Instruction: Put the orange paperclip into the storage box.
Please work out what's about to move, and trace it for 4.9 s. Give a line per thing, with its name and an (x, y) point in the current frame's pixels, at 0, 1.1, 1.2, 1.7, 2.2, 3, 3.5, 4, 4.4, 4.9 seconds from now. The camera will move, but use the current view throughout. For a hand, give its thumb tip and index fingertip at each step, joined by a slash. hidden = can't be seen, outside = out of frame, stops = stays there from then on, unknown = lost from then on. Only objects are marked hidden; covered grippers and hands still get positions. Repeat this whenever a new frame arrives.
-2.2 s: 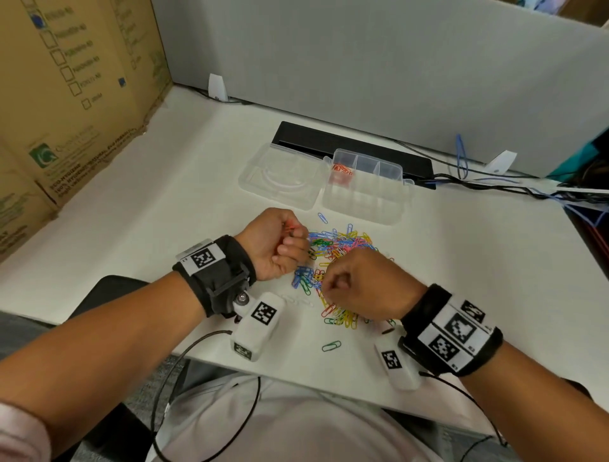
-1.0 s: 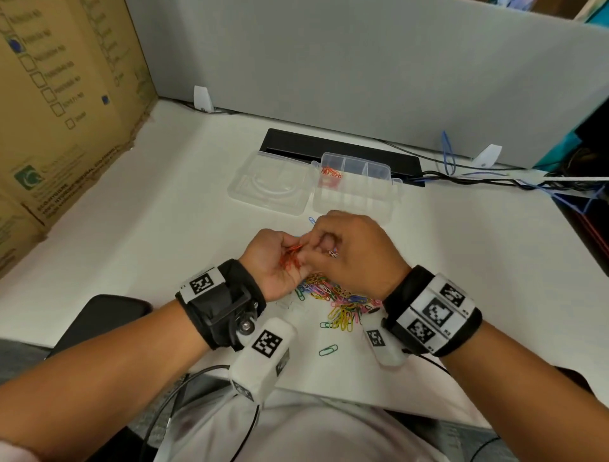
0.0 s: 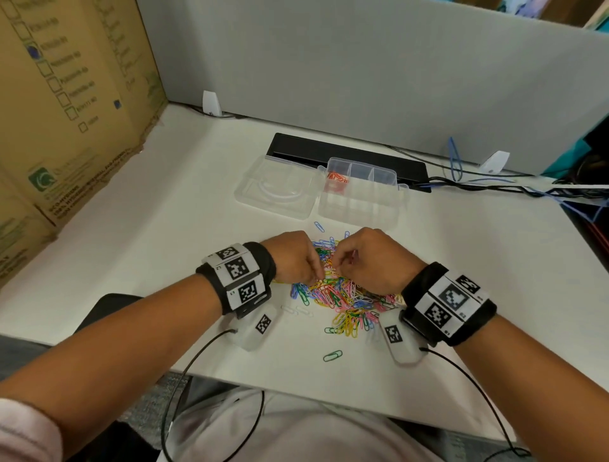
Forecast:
bunch of orange paperclips: hidden hidden hidden hidden (293, 264) hidden hidden (299, 279) hidden hidden
left hand: (316, 281)/(324, 279) (309, 277)/(313, 283) (308, 274)/(309, 278) (294, 234)/(286, 234) (303, 248)/(316, 247) (303, 304)/(285, 300) (290, 265)/(286, 269) (319, 252)/(324, 268) (335, 272)/(324, 284) (326, 297)/(325, 296)
right hand: (339, 267)/(333, 273) (331, 278)/(320, 277) (327, 275)/(316, 275) (320, 281)/(323, 283) (291, 243)/(292, 246) (316, 294)/(319, 295) (297, 303)/(288, 303) (309, 256)/(308, 256) (330, 314)/(331, 301) (340, 298)/(338, 294)

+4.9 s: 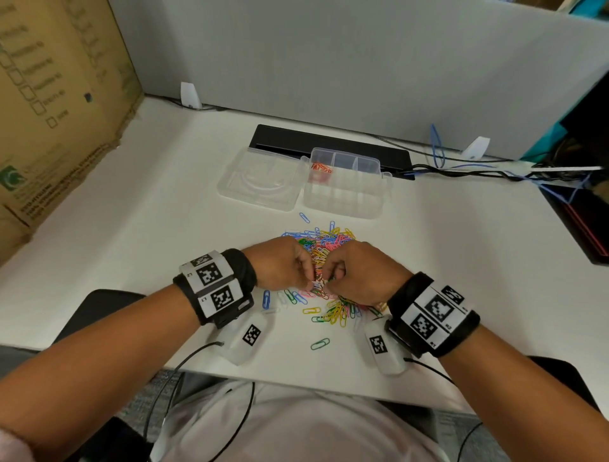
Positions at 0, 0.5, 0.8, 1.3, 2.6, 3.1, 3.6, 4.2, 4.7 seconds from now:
left hand: (313, 287)/(312, 285) (301, 275)/(304, 272) (319, 288)/(320, 287) (311, 209)/(310, 239) (296, 291)/(307, 285) (304, 285)/(292, 288) (306, 272)/(289, 280) (323, 273)/(306, 279) (334, 241)/(330, 252)
right hand: (326, 286)/(324, 283) (326, 289)/(326, 296) (328, 289)/(329, 296) (309, 235)/(308, 238) (317, 270)/(310, 279) (317, 277)/(316, 275) (325, 262)/(319, 265) (335, 263)/(335, 264) (335, 241)/(333, 239)

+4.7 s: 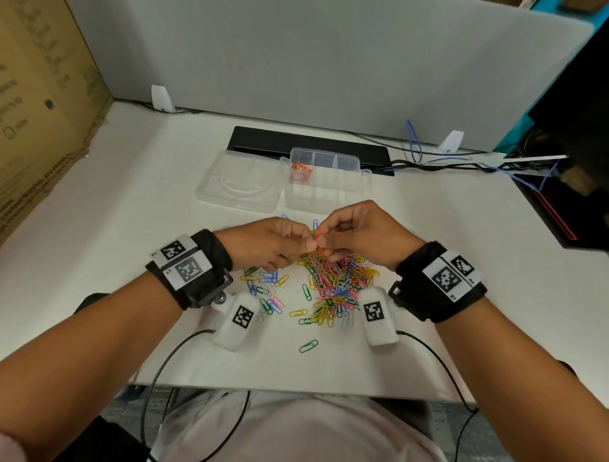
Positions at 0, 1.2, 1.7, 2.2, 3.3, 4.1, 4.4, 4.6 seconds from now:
bunch of orange paperclips: hidden hidden (304, 155) (304, 177) stops
left hand: (317, 242)/(313, 253) (301, 115)/(298, 127) (300, 127)/(311, 131) (298, 150)/(308, 130) (298, 253)/(296, 245) (293, 233)/(293, 231) (308, 225)/(310, 223) (306, 220)/(305, 222)
right hand: (318, 242)/(316, 240) (348, 214)/(336, 220) (352, 217)/(343, 220) (352, 216)/(343, 221) (305, 241)/(297, 241) (316, 241)/(313, 246) (316, 226)/(314, 229) (312, 222)/(310, 226)

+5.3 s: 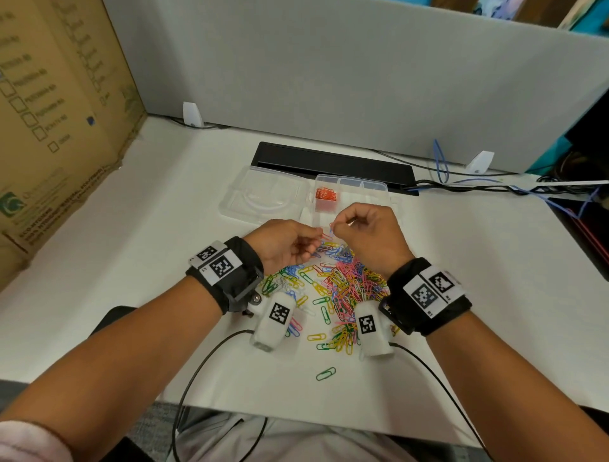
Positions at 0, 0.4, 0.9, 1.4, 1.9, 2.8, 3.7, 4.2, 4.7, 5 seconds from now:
left hand: (321, 232)/(321, 238) (308, 221)/(301, 229) (300, 267)/(291, 260) (297, 256)/(290, 260) (298, 268)/(301, 262) (300, 242)/(302, 251) (329, 234)/(332, 238) (302, 248)/(301, 246) (330, 252)/(320, 254) (320, 225)/(313, 224)
right hand: (335, 226)/(335, 228) (337, 260)/(335, 266) (321, 269)/(320, 266) (340, 248)/(331, 249) (339, 246)/(328, 248) (335, 238)/(325, 240) (333, 247)/(340, 245) (351, 252)/(346, 255) (355, 244)/(347, 245) (337, 231)/(336, 233)

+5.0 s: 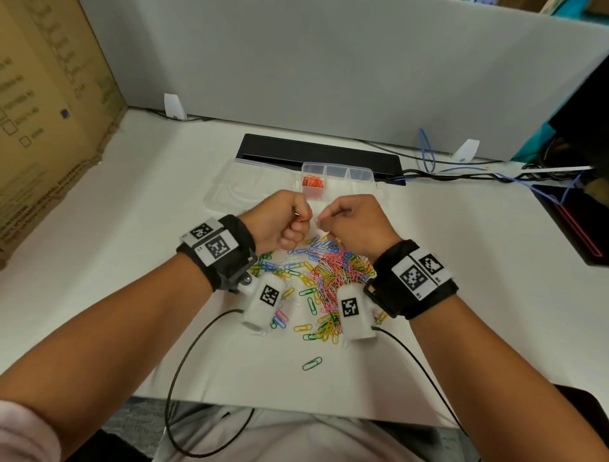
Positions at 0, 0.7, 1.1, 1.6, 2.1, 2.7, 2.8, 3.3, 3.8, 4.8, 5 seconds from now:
bunch of orange paperclips: (297, 218) (287, 235) (292, 236) (297, 238) (303, 239) hidden hidden hidden hidden hidden (299, 249)
left hand: (304, 216)/(297, 215) (293, 224)/(298, 224) (323, 241)/(315, 244) (313, 254)/(303, 254) (308, 235)/(305, 233) (326, 251)/(328, 252) (326, 261)/(328, 258) (321, 256)/(323, 257) (331, 260)/(333, 263) (306, 233)/(315, 222) (301, 230)/(314, 235)
right hand: (322, 221)/(320, 224) (319, 252)/(321, 256) (334, 236)/(333, 244) (330, 262)/(335, 262) (326, 260)/(334, 261) (332, 251)/(330, 257) (332, 255)/(330, 259) (337, 260)/(339, 261) (348, 244)/(337, 249) (326, 227)/(321, 228) (304, 223)/(296, 227)

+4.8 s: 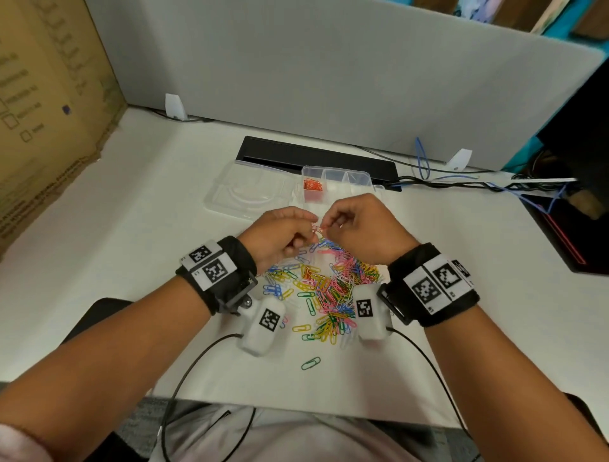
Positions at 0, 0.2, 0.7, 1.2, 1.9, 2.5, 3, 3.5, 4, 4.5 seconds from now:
bunch of orange paperclips: hidden (300, 251) hidden hidden hidden hidden hidden (310, 238) (316, 202) (321, 173)
left hand: (307, 235)/(316, 225) (302, 232)/(315, 237) (314, 265)/(293, 267) (298, 270)/(287, 267) (314, 277)/(316, 278) (309, 269)/(321, 278) (312, 257)/(293, 266) (324, 218)/(331, 223) (321, 133)/(318, 137) (322, 140)/(336, 148)
right hand: (326, 229)/(322, 231) (306, 225)/(298, 229) (331, 267)/(325, 268) (317, 263)/(309, 271) (337, 263)/(335, 263) (343, 275)/(336, 280) (347, 257)/(337, 261) (319, 219)/(319, 220) (359, 242)/(359, 229) (372, 253)/(369, 238)

